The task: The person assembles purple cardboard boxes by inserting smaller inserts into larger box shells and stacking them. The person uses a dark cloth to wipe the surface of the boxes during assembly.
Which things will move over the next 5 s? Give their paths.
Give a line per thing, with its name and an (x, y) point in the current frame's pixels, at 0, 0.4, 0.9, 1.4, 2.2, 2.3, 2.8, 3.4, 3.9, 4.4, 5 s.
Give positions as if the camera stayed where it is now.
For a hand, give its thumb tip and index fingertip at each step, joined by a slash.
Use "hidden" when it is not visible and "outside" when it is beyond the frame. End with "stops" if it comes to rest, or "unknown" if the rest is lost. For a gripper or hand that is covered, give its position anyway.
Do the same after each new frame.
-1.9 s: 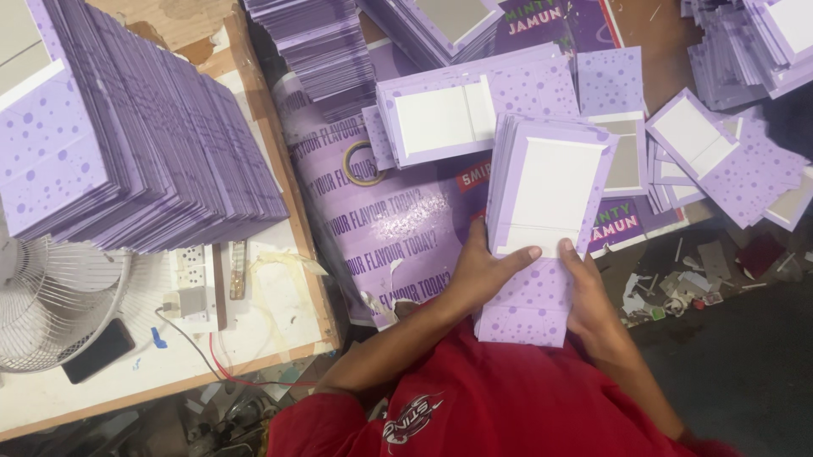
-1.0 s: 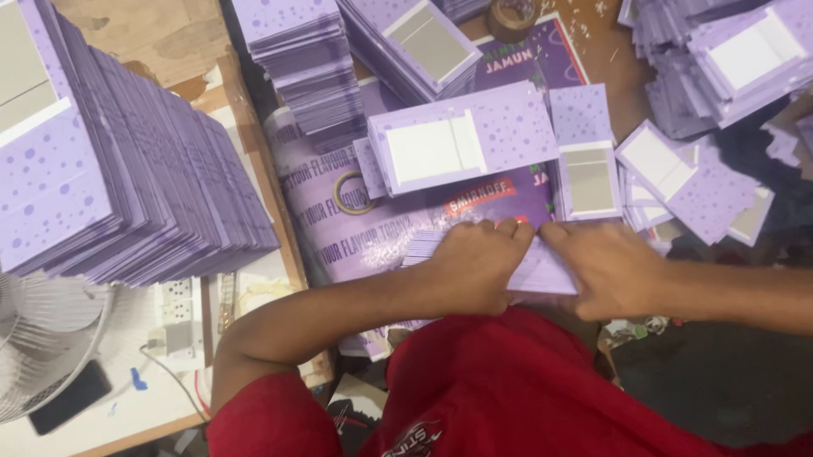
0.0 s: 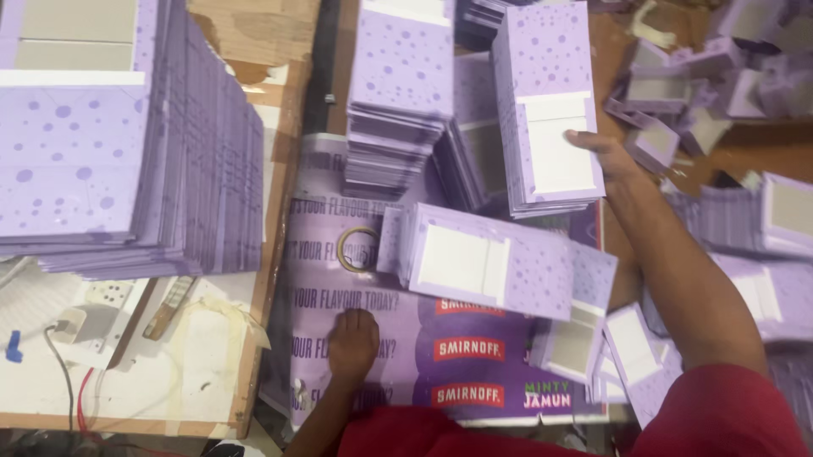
bundle of purple box blanks with white panel: (553, 108) (508, 84) (505, 89) (510, 180) stops
bundle of purple box blanks with white panel: (493, 263) (493, 263) (493, 263) (493, 263) (474, 252) (472, 257) (483, 279) (472, 269) (477, 276) (514, 350) (477, 349)
left hand: (370, 319)/(363, 317) (371, 318)/(363, 314) (374, 313)/(364, 308) (371, 304)/(365, 304) (411, 210)/(389, 217) (415, 211)/(396, 219) (464, 254)/(436, 217) (450, 255)/(425, 222) (473, 263)/(438, 229) (440, 384)/(458, 288) (429, 375)/(446, 289)
right hand: (571, 134)/(551, 134) (531, 114)/(514, 115) (525, 117)/(508, 122) (556, 126)/(559, 119) (529, 240)/(531, 245) (528, 242)/(515, 239) (578, 311)/(563, 283) (455, 273)/(430, 243) (461, 300)/(444, 271) (471, 391)/(483, 340) (452, 388)/(450, 353)

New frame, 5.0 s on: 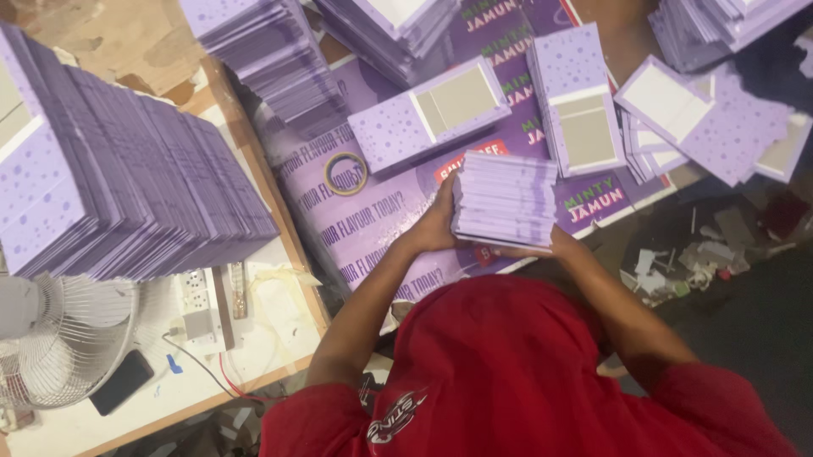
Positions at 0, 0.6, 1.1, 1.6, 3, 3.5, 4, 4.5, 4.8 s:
bundle of purple box blanks with white panel: (504, 203) (507, 211) (482, 104) outside outside stops
bundle of purple box blanks with grey panel: (429, 117) (429, 117) (429, 117) (429, 117) (455, 86) (467, 124) (500, 128) (473, 131) (455, 136)
left hand: (475, 247)/(455, 165) (480, 244)/(463, 168) (473, 144)/(448, 104) outside (452, 83)/(437, 86) (457, 115)/(439, 131) (451, 191)/(438, 127) (457, 191)/(420, 130) (447, 190)/(421, 140)
right hand: (496, 247)/(483, 218) (486, 246)/(475, 219) (511, 158)/(508, 94) outside (435, 106)/(416, 113) (459, 141)/(447, 148) (479, 185)/(476, 159) (459, 193)/(458, 165) (460, 181)/(465, 154)

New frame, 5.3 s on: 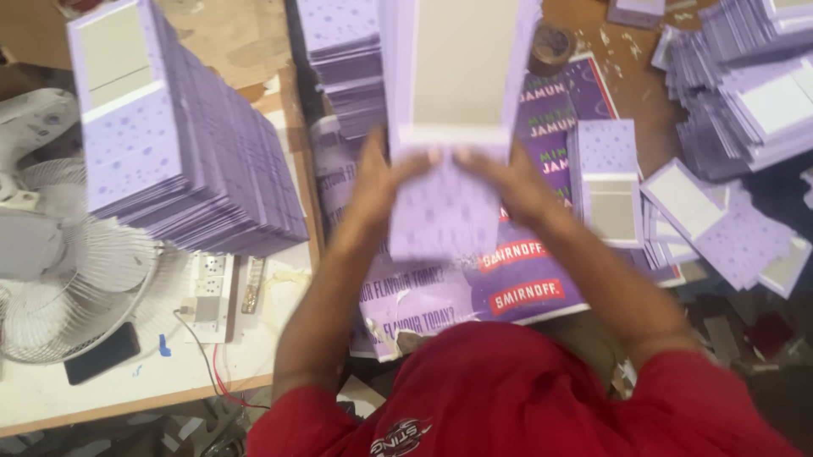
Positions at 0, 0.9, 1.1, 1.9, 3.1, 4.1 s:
bundle of purple box blanks with grey panel: (455, 114) outside outside outside hidden hidden
left hand: (426, 159)/(401, 122) outside outside (233, 21)/(230, 11) (494, 293)/(483, 287) (498, 291)/(485, 295)
right hand: (461, 154)/(455, 130) outside outside (432, 36)/(431, 35) (558, 297)/(557, 264) (573, 286)/(584, 276)

